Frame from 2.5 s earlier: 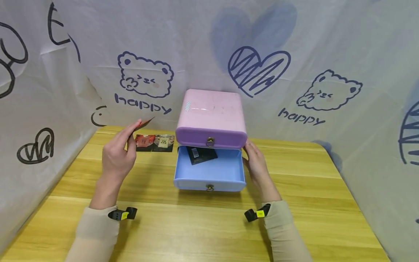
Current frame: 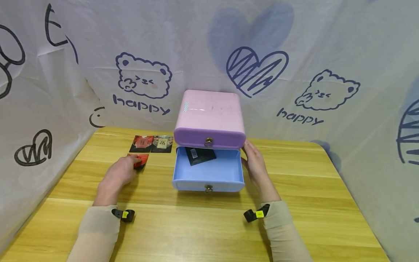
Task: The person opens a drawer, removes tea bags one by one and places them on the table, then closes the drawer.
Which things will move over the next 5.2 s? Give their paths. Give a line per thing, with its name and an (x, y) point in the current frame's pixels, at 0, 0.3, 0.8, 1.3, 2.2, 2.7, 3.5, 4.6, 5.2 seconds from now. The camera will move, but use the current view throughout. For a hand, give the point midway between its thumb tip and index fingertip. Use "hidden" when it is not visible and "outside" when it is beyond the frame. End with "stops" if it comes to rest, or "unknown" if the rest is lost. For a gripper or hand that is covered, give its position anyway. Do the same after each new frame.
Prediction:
left hand: (140, 163) (144, 164) (145, 164) (145, 162) (150, 141) (165, 144) (195, 162) (204, 161) (201, 161)

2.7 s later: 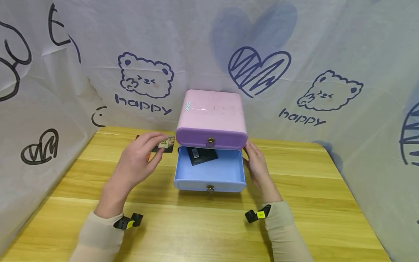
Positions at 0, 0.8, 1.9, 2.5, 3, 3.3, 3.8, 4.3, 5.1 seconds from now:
left hand: (167, 144) (197, 162) (205, 161) (202, 161) (201, 160) (201, 161) (203, 160) (201, 159) (200, 158)

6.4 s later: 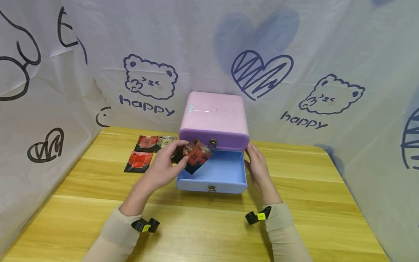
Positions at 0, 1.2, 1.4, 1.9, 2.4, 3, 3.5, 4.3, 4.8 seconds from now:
brownish-red tea bag with black back: (196, 156) (153, 135) (154, 136) (158, 144) (161, 154) (165, 159) stops
left hand: (189, 151) (148, 132) (148, 133) (152, 140) (156, 148) (159, 152) (159, 153) (161, 157) (160, 157)

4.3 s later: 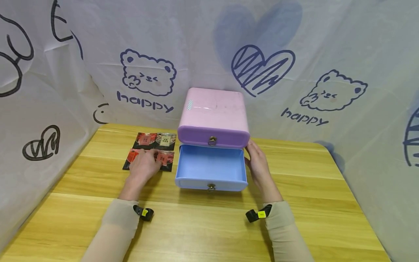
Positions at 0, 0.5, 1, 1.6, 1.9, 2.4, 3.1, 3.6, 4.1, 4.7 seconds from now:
left hand: (160, 155) (159, 155) (159, 155) (159, 155) (158, 153) (160, 136) (178, 136) (205, 157) (218, 182) (218, 198)

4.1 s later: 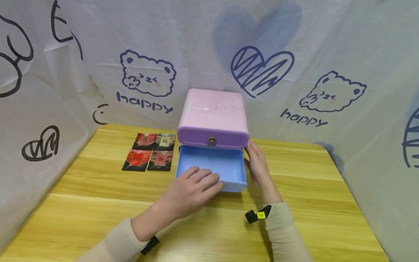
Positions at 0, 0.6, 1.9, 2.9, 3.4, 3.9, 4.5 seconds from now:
light blue drawer: (211, 169) (211, 172) (210, 171) (209, 166) (209, 163) (209, 159) (211, 156)
left hand: (217, 182) (217, 199) (213, 193) (209, 179) (210, 175) (210, 168) (212, 164)

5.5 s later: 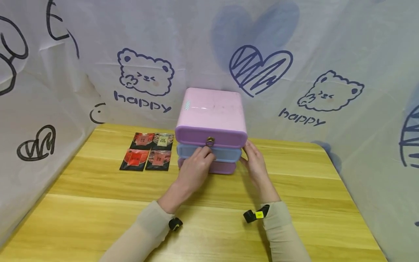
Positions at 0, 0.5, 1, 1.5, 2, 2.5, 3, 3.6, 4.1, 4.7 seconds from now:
left hand: (210, 156) (211, 158) (212, 160) (209, 163) (213, 171) (214, 174) (213, 174) (211, 172) (211, 169) (208, 168)

